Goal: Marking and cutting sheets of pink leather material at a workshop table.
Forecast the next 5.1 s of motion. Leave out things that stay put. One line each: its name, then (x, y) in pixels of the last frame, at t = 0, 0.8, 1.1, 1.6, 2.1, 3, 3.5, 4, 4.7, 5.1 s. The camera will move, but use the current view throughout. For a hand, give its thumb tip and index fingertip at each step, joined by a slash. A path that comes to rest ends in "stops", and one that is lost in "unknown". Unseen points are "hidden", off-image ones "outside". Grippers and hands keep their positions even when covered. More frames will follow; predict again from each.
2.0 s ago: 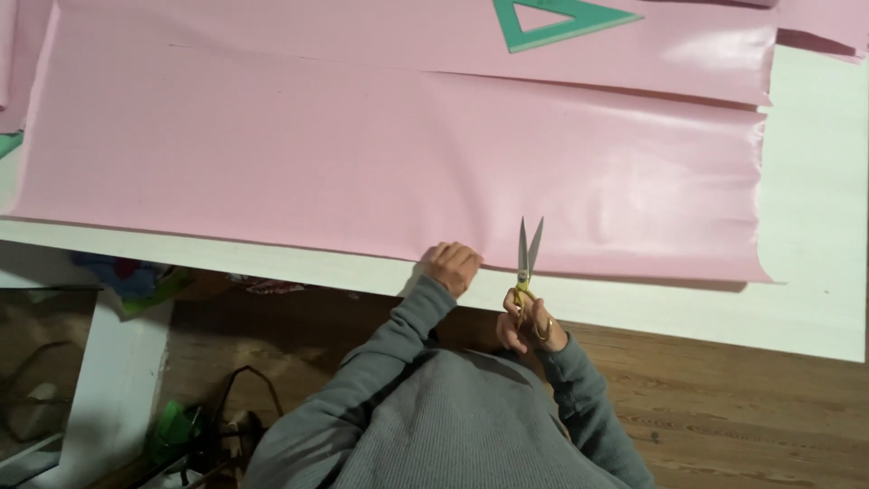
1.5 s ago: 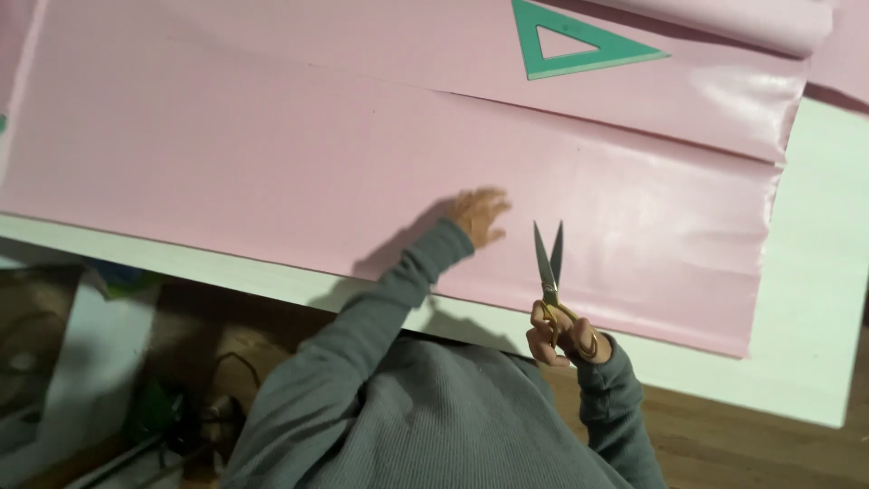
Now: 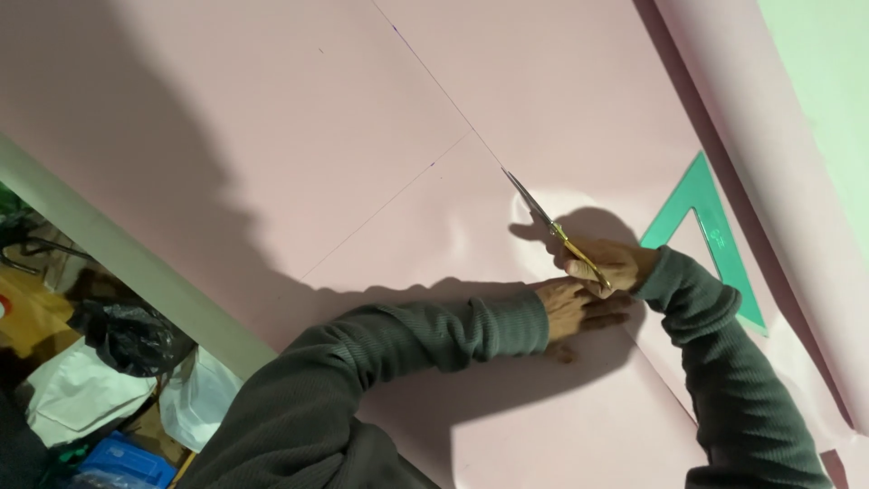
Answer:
gold-handled scissors: (557, 231) (548, 221) (540, 215) (526, 200) (509, 182) (486, 149) (470, 130) (446, 105) (432, 77) (417, 59)
right hand: (562, 265)/(535, 246) (558, 255)/(540, 247) (548, 254)/(513, 224) (531, 236)/(503, 220) (513, 210)/(507, 219) (497, 179)/(485, 188) (480, 159)/(469, 167) (446, 135)/(427, 116) (436, 103)/(459, 131) (424, 84)/(453, 120)

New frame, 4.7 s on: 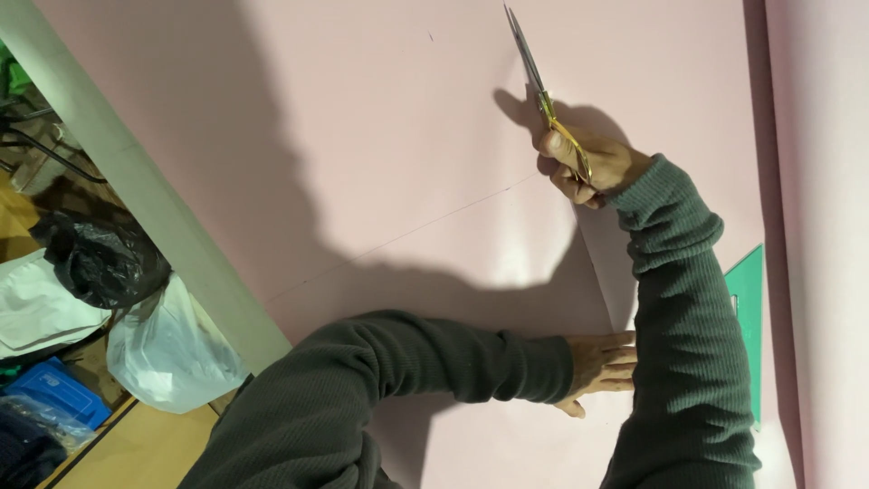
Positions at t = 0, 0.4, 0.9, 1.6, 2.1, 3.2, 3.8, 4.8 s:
gold-handled scissors: (546, 105) (538, 82) (535, 71) (525, 34) (522, 19) outside outside outside
left hand: (582, 417)/(646, 385) (578, 416)/(637, 380) (578, 420)/(635, 384) (530, 299)/(618, 248) (534, 320)/(616, 265) (537, 308)/(612, 256) (531, 303)/(626, 246) (531, 307)/(604, 259)
right hand: (550, 134)/(549, 164) (544, 111)/(547, 152) (533, 99)/(540, 121) (528, 50)/(494, 65) (523, 24)/(491, 53) outside outside outside

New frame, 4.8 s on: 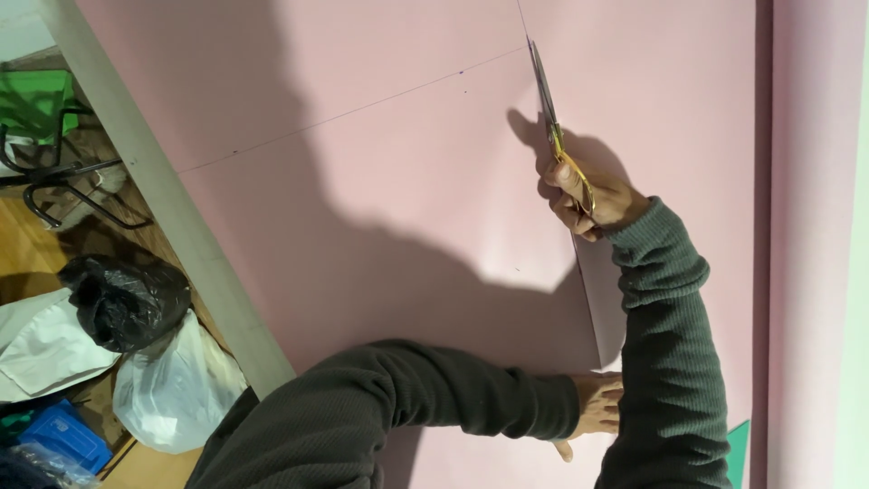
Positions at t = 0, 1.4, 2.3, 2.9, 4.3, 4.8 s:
gold-handled scissors: (555, 134) (539, 70) (537, 59) stops
left hand: (564, 461)/(624, 424) (568, 463)/(629, 426) (513, 381)/(546, 340) (375, 317)/(390, 276) (504, 313)/(605, 265) (509, 319)/(604, 266)
right hand: (557, 161)/(535, 160) (545, 96)/(538, 120) (549, 81)/(555, 106) (546, 84)/(537, 94) (549, 65)/(511, 89) (541, 67)/(511, 105)

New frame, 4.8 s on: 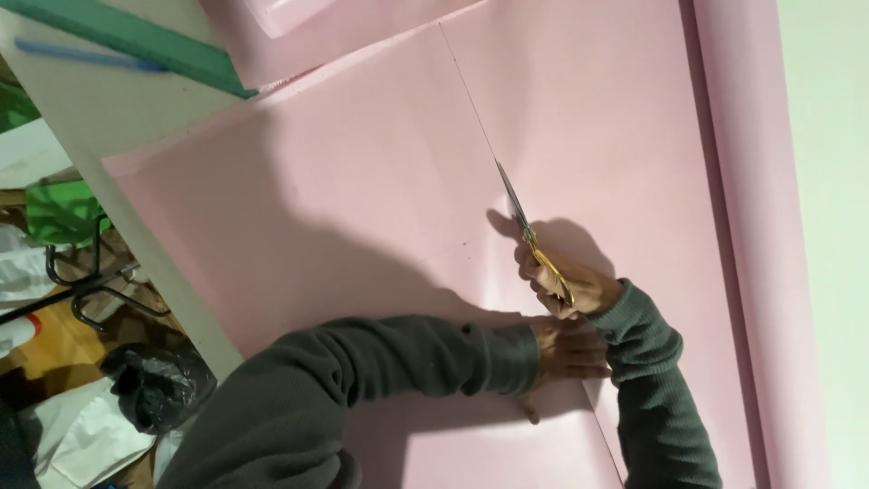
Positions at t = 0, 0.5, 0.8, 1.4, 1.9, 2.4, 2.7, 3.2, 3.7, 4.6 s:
gold-handled scissors: (528, 236) (524, 222) (521, 214) (511, 190) (503, 172) (497, 152) (492, 139) (476, 111) (461, 73) (474, 86)
left hand: (530, 426)/(608, 372) (531, 422)/(605, 370) (533, 422)/(608, 374) (533, 421)/(605, 370) (532, 422)/(605, 370) (531, 423)/(608, 371) (532, 424)/(613, 373) (532, 424)/(610, 376) (530, 421)/(596, 369) (536, 441)/(607, 394)
right hand: (536, 256)/(513, 267) (528, 244)/(526, 262) (528, 233)/(522, 254) (528, 216)/(515, 232) (517, 198)/(506, 218) (507, 179)/(511, 210) (501, 164)/(504, 196) (482, 132)/(490, 161) (471, 92)/(482, 125) (493, 114)/(494, 145)

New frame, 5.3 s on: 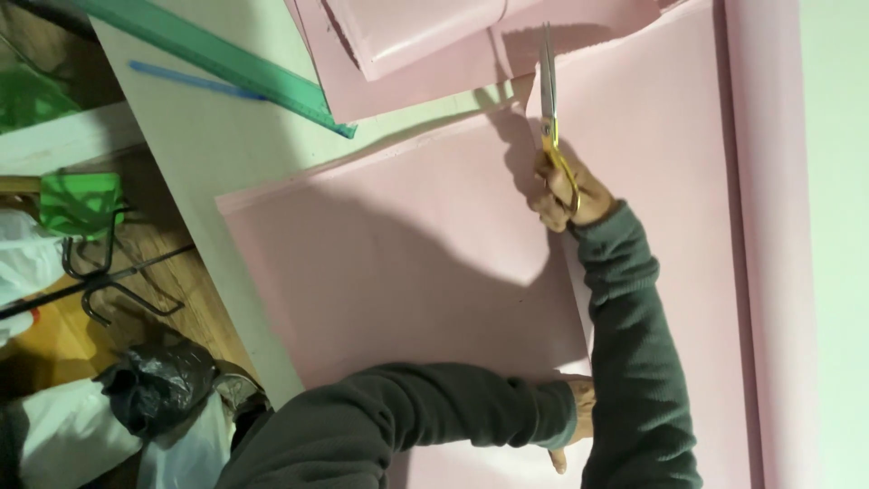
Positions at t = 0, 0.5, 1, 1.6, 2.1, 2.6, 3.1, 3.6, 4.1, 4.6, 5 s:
gold-handled scissors: (550, 132) outside outside outside (152, 365) (186, 242) (182, 237) (183, 236) (177, 234) stops
long pink leather sheet: (462, 459) (462, 459) (462, 459) (524, 465) (469, 374) (440, 357) (422, 353) (415, 353) (413, 357) (404, 359) (400, 365)
left hand: (555, 474)/(625, 422) (563, 484)/(640, 458) (424, 332)/(428, 319) (253, 198)/(252, 158) (232, 210)/(233, 209) (213, 214)/(213, 213) (216, 211)/(217, 208) (214, 209)/(216, 207) (201, 206)/(198, 204) (175, 212)/(172, 211) (159, 216)/(155, 214)
right hand: (562, 176)/(549, 183) outside outside outside (125, 405)/(120, 396) (145, 258)/(133, 255) (140, 247)/(132, 244) (135, 247)/(125, 243) (134, 247)/(121, 245) (119, 246)/(113, 248) (130, 254)/(113, 254)

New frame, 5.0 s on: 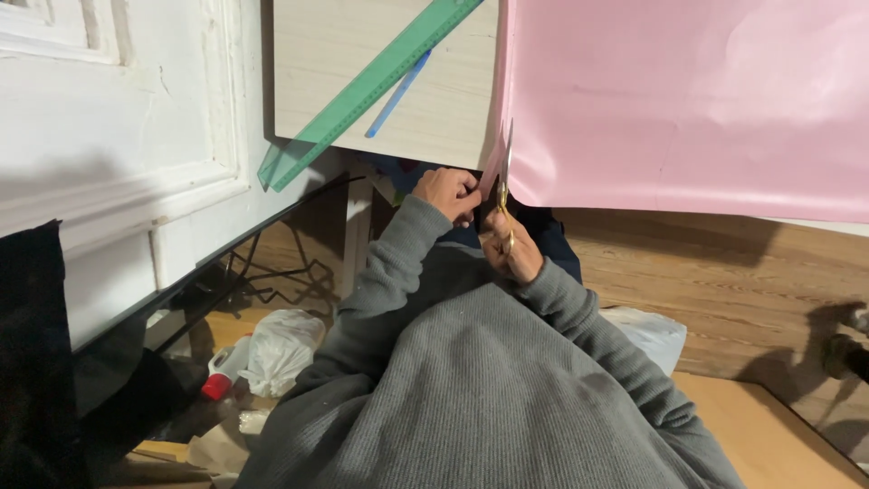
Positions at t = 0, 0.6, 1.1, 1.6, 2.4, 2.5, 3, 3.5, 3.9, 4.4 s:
gold-handled scissors: (504, 187) (504, 181) (508, 172) (508, 154) (512, 138) (514, 134) (519, 112) (523, 95) (523, 87) (528, 72)
long pink leather sheet: (695, 109) (696, 107) (698, 110) (697, 106) (702, 96) (702, 96) (706, 101) (714, 99) (717, 94) (723, 100)
left hand: (481, 191)/(474, 197) (473, 200)/(468, 201) (472, 206)/(462, 202) (472, 208)/(455, 210) (469, 216)/(455, 212) (469, 217)/(455, 214) (464, 228)/(446, 231) (468, 232)/(454, 227) stops
right hand: (503, 214)/(490, 232) (505, 207)/(495, 225) (507, 195)/(489, 212) (508, 178)/(501, 202) (504, 163)/(498, 186) (513, 156)/(496, 178) (524, 131)/(513, 158) (528, 112)/(514, 141) (524, 105)/(513, 134) (531, 94)/(519, 122)

